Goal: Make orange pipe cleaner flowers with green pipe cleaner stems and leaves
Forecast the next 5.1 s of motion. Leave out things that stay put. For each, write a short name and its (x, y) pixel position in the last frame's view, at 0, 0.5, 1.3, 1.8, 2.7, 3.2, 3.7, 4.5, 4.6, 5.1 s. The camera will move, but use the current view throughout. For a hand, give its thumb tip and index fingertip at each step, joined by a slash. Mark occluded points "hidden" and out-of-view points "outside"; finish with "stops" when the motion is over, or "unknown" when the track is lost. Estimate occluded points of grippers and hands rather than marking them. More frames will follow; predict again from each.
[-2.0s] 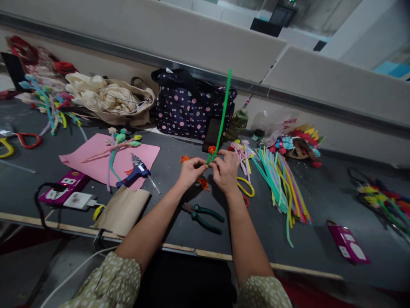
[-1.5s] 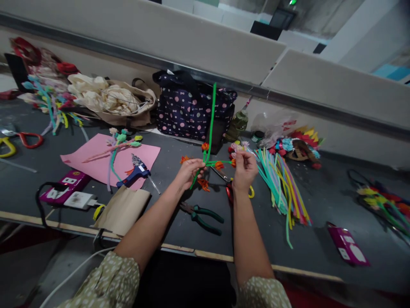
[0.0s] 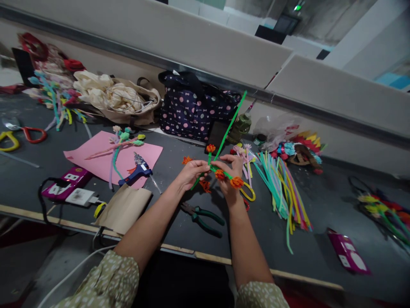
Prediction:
right hand: (216, 171)/(212, 163) (217, 171)/(210, 163) (214, 163)/(214, 162) (211, 166)/(211, 162) (214, 168)/(214, 167) stops

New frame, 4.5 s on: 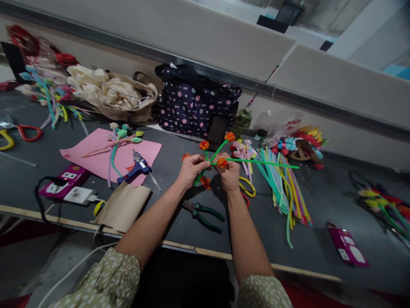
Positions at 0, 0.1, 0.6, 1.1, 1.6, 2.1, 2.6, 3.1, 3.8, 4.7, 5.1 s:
right hand: (214, 162)/(214, 164) (214, 162)/(213, 164) (214, 161)/(214, 161) (213, 161)/(211, 161) (214, 159)/(215, 158) (214, 159)/(215, 158) (215, 158)/(215, 156) (211, 160)/(209, 156) (211, 159)/(213, 159) (217, 159)/(221, 152) (218, 159)/(221, 152)

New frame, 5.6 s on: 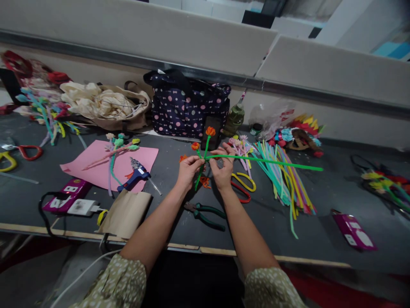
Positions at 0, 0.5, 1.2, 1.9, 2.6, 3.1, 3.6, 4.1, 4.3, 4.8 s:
right hand: (213, 160)/(212, 155) (213, 159)/(214, 155) (208, 159)/(207, 159) (209, 158)/(208, 161) (208, 159)/(206, 161) (206, 160)/(204, 161) (205, 161)/(203, 162) (206, 161)/(203, 162) (209, 158)/(208, 158) (209, 158)/(208, 157)

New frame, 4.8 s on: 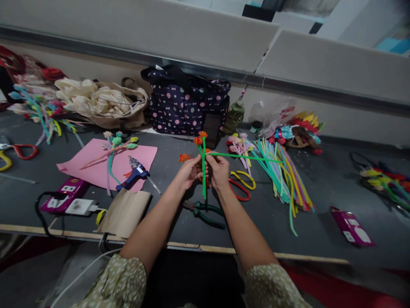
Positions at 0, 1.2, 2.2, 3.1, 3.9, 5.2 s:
left hand: (201, 156)/(207, 162) (206, 162)/(204, 161) (206, 161)/(203, 161) (207, 162)/(205, 160) (205, 161)/(202, 161) (204, 159)/(203, 157)

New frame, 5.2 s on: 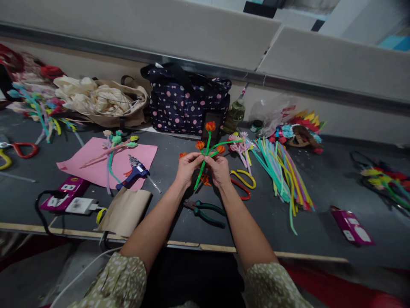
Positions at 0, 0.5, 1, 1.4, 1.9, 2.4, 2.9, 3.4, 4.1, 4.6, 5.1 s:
left hand: (204, 158)/(203, 156) (203, 157)/(200, 156) (205, 159)/(202, 158) (206, 160)/(203, 160) (204, 159)/(199, 163) (204, 159)/(198, 163) (200, 158)/(195, 163) (203, 157)/(198, 162) (204, 157)/(200, 161) stops
right hand: (206, 157)/(206, 159) (203, 159)/(203, 157) (211, 154)/(212, 154) (210, 155)/(213, 155) (211, 154)/(212, 154) (213, 155)/(214, 156) (211, 157)/(210, 158) (213, 155)/(212, 152) (209, 155)/(209, 154) stops

